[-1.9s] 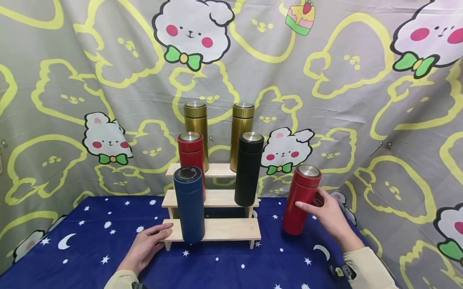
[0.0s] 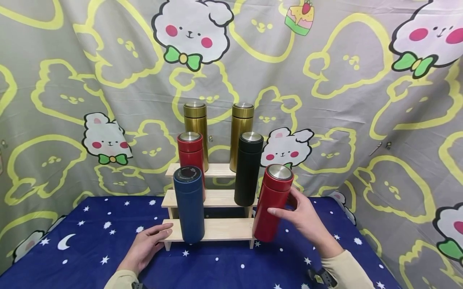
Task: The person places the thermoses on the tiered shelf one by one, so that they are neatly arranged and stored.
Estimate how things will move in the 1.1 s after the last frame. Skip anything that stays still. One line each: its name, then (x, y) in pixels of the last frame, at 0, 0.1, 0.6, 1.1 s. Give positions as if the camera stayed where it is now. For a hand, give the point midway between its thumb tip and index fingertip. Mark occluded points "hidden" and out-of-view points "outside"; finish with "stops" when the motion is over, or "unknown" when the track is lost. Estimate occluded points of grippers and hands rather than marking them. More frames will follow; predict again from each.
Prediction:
red thermos with silver top: (272, 203) (270, 203) (261, 204) (255, 203)
right hand: (273, 198) (271, 198) (262, 200) (256, 199)

